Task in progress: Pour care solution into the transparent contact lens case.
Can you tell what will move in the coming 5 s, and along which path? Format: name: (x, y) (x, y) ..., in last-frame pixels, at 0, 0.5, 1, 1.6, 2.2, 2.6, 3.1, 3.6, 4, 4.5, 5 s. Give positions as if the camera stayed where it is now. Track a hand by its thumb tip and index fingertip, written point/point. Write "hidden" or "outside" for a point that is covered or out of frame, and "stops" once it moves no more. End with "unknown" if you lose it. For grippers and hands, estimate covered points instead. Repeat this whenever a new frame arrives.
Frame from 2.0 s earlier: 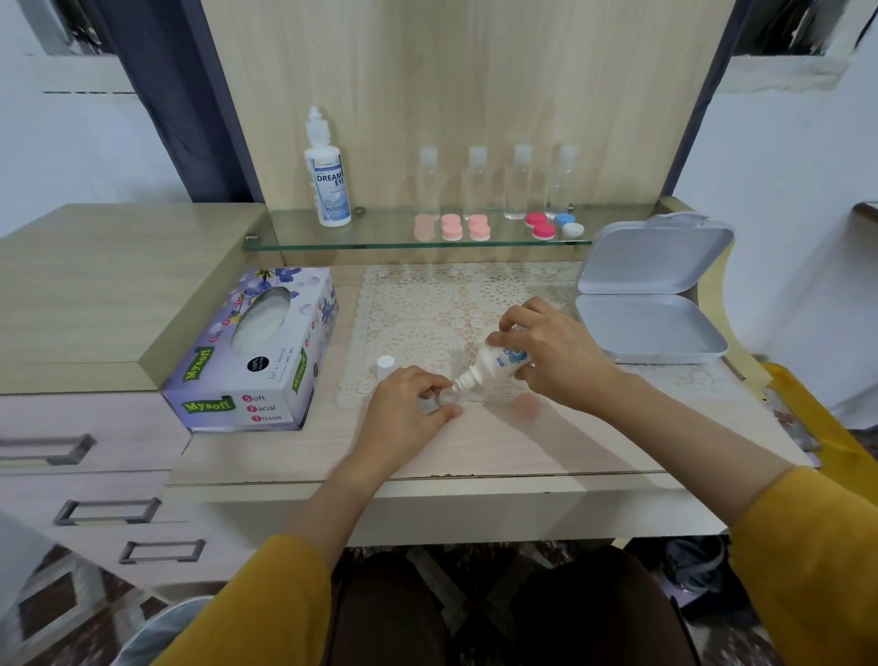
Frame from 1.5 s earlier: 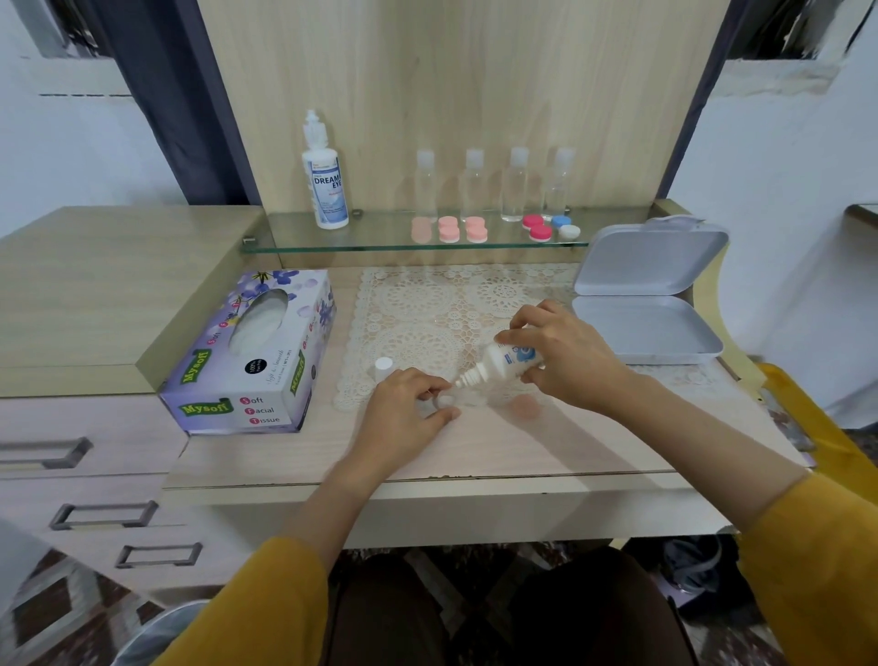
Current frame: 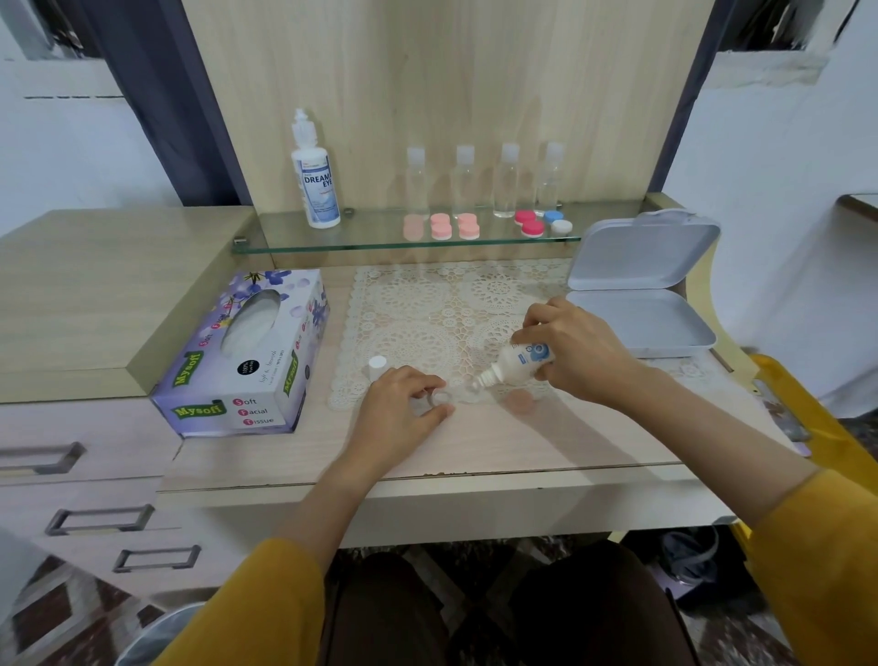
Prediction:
small white solution bottle: (519, 363) (541, 336) (545, 345) (549, 344) (548, 346) (546, 345) (546, 347) (544, 307) (542, 297) stops
white bottle cap: (377, 365) (377, 365) (382, 365) (546, 269) (562, 291) (560, 291) (553, 298) (556, 262) (551, 253) stops
pale pink lens case lid: hidden hidden (379, 399) (379, 399) (379, 399) (379, 399) (379, 399) (379, 399) (379, 399) (379, 399) (406, 390)
left hand: (452, 401)/(446, 379) (454, 392)/(440, 369) (380, 367)/(382, 349) (551, 276)/(552, 258) (574, 302)/(573, 282) (569, 303)/(562, 285) (534, 295)/(546, 269) (378, 374)/(384, 360) (377, 373)/(386, 357) (391, 399)/(388, 376) (427, 398)/(415, 376)
right hand: (530, 356)/(504, 325) (528, 364)/(541, 333) (532, 359)/(551, 327) (534, 360)/(555, 324) (534, 362)/(553, 323) (532, 362)/(552, 324) (528, 360)/(555, 320) (528, 308)/(556, 282) (525, 298)/(553, 276) (519, 323)/(543, 304) (463, 398)/(467, 371)

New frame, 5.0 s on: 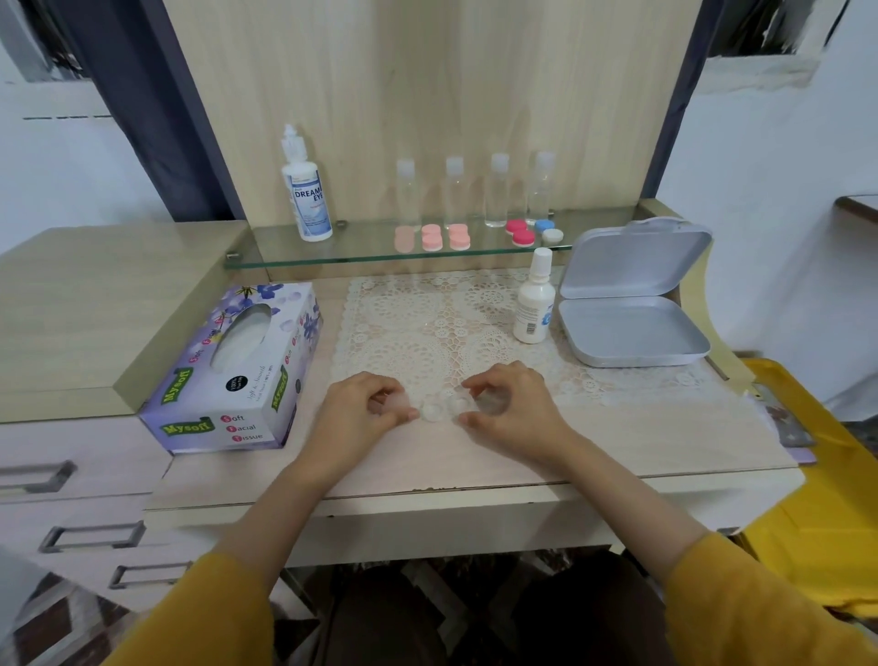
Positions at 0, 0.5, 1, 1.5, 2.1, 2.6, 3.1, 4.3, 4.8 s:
pale pink lens case lid: (395, 404) (436, 405) (436, 405) (437, 406) stops
pale pink lens case lid: hidden hidden hidden hidden hidden hidden (498, 413) (462, 409) (464, 411)
left hand: (417, 411)/(405, 389) (451, 410)/(444, 382) (456, 413)/(438, 387) (444, 405)/(440, 388) (444, 410)/(444, 389) (444, 412)/(445, 384) (442, 417)/(441, 388) (440, 420)/(440, 396) (443, 419)/(441, 397)
right hand: (454, 411)/(458, 383) (450, 409)/(452, 387) (453, 412)/(454, 390) (452, 409)/(455, 390) (456, 411)/(454, 392) (456, 415)/(461, 366) (506, 410)/(483, 398) (463, 398)/(465, 406) (463, 402)/(461, 407)

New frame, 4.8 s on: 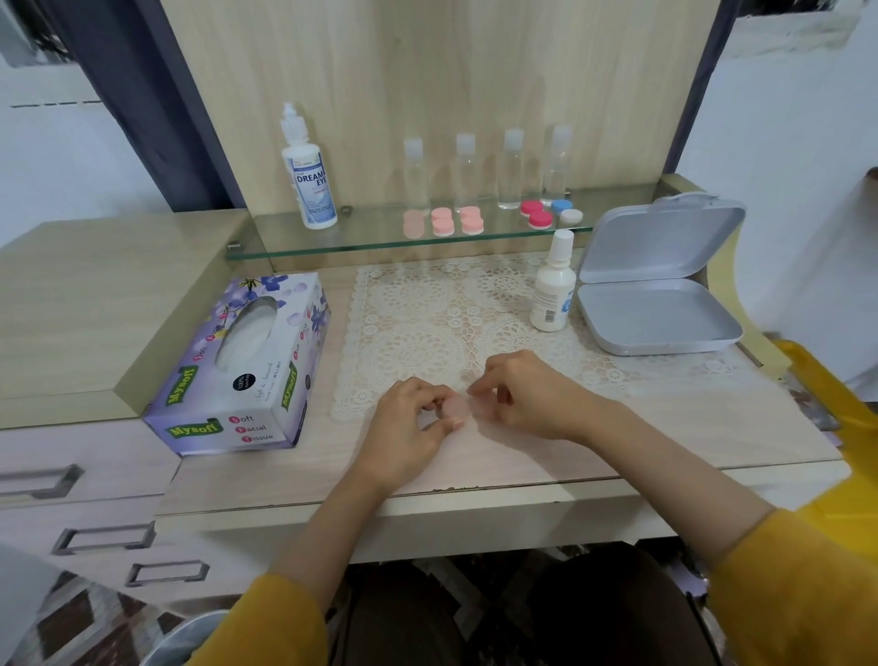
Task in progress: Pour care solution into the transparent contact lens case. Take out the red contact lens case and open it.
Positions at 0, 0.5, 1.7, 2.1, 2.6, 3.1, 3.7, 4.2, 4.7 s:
transparent contact lens case: (468, 408) (468, 408) (468, 410) (478, 377) (496, 215) (494, 212) (499, 215) stops
pale pink lens case lid: (454, 408) (455, 408) (454, 410) (463, 371) (487, 208) (490, 207) (495, 210) stops
pale pink lens case lid: (483, 405) (483, 404) (482, 406) (491, 378) (503, 219) stops
left hand: (461, 414)/(458, 390) (461, 416)/(459, 394) (462, 416)/(458, 391) (442, 386)/(437, 360) (430, 376)/(414, 348) stops
right hand: (481, 395)/(479, 400) (477, 397)/(460, 394) (487, 398)/(462, 396) (494, 371)/(475, 362) (498, 217)/(500, 219) (492, 214)/(499, 208) (495, 225)/(495, 203) (526, 218)/(524, 205) (532, 216)/(524, 206)

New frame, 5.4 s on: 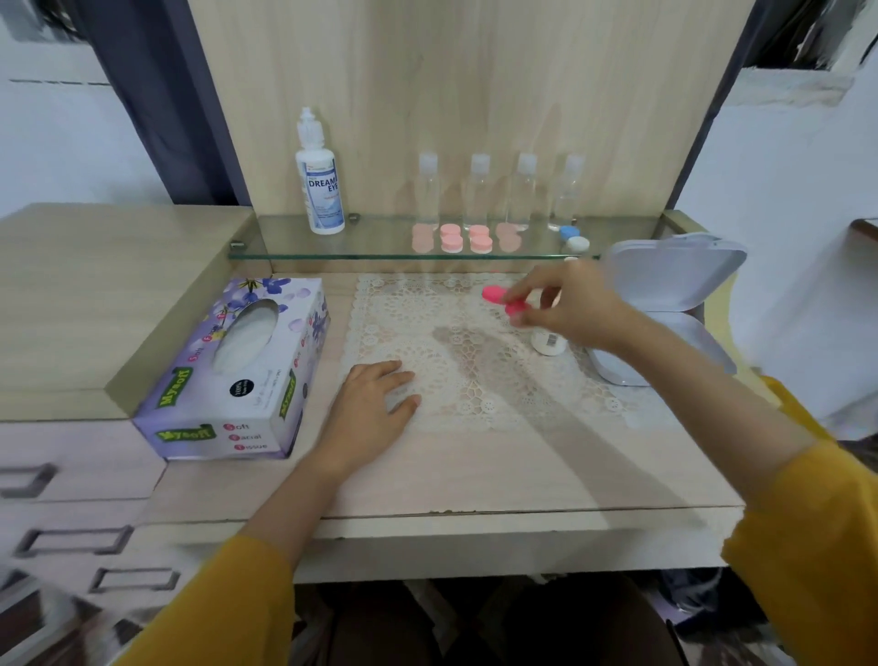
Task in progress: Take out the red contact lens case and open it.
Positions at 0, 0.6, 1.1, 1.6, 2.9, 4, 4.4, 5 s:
white base of red lens case: (505, 303) (477, 417) (476, 418) stops
red lens case lid: (494, 294) (462, 410) (461, 420) (460, 419) (422, 420) (427, 428) stops
red lens case lid: (516, 308) (493, 416) stops
left hand: (416, 390)/(410, 366) (466, 423)/(472, 383) (457, 422)/(469, 397) (482, 426)/(464, 400) (436, 432)/(428, 403) (464, 432)/(460, 406) stops
right hand: (508, 321)/(498, 299) (490, 429)/(477, 410) (481, 422)/(477, 407) (481, 424)/(477, 408) (476, 426)/(474, 403) (480, 433)/(467, 412) (481, 426)/(463, 413) (470, 427)/(474, 414)

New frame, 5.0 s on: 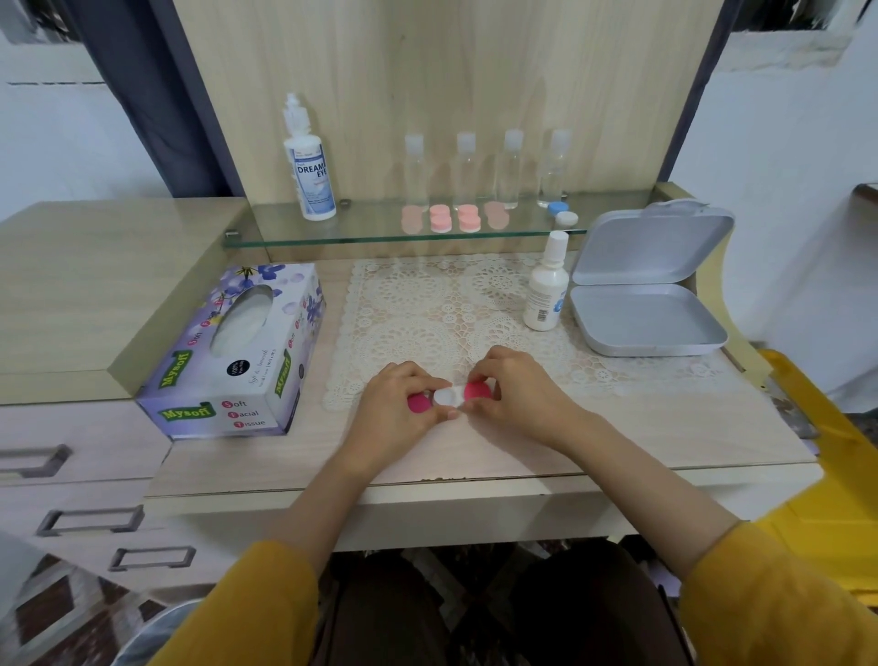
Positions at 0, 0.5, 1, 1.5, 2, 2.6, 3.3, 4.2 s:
white base of red lens case: (462, 395) (461, 398) (462, 399) (463, 398) (462, 395) (463, 395) (593, 322) (661, 306)
red lens case lid: (477, 391) (478, 394) (479, 396) (481, 395) (511, 393) stops
left hand: (461, 407)/(452, 381) (460, 407)/(453, 379) (459, 406)/(455, 379) (459, 406)/(453, 380) (458, 406)/(453, 374) (456, 406)/(452, 377) (490, 369)/(481, 349) (531, 385)/(513, 362)
right hand: (461, 400)/(465, 388) (486, 396)/(459, 391) (478, 402)/(454, 388) (485, 397)/(459, 391) (498, 400)/(499, 368) (471, 403)/(471, 387) (600, 333)/(608, 322) (677, 320)/(664, 297)

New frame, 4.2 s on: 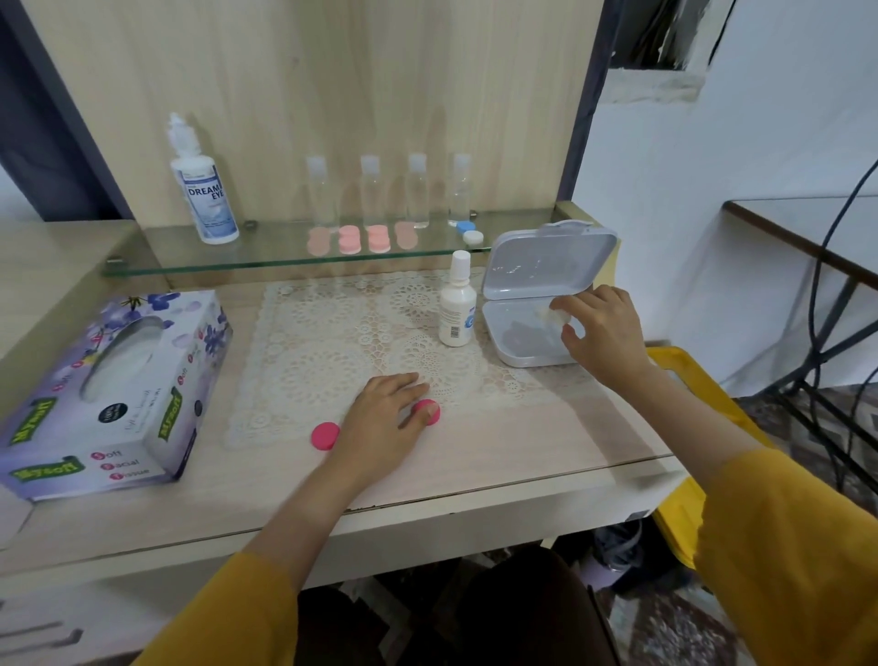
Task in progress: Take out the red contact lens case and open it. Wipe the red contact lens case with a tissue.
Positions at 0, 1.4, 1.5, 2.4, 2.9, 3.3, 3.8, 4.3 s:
white base of red lens case: (561, 317) (386, 402) (384, 407) (378, 415) stops
white tissue: hidden hidden hidden (139, 347) (139, 347) (127, 368) (140, 346) (168, 340)
left hand: (440, 403)/(429, 380) (302, 412)/(305, 388) (302, 415)/(304, 390) (131, 356)/(136, 339) (115, 366)/(133, 374) (105, 349)/(117, 351) (120, 317)/(120, 311) (131, 328)/(154, 314)
right hand: (576, 330)/(562, 309) (400, 410)/(401, 395) (395, 414)/(396, 402) (344, 428)/(360, 396) (351, 431)/(362, 405) stops

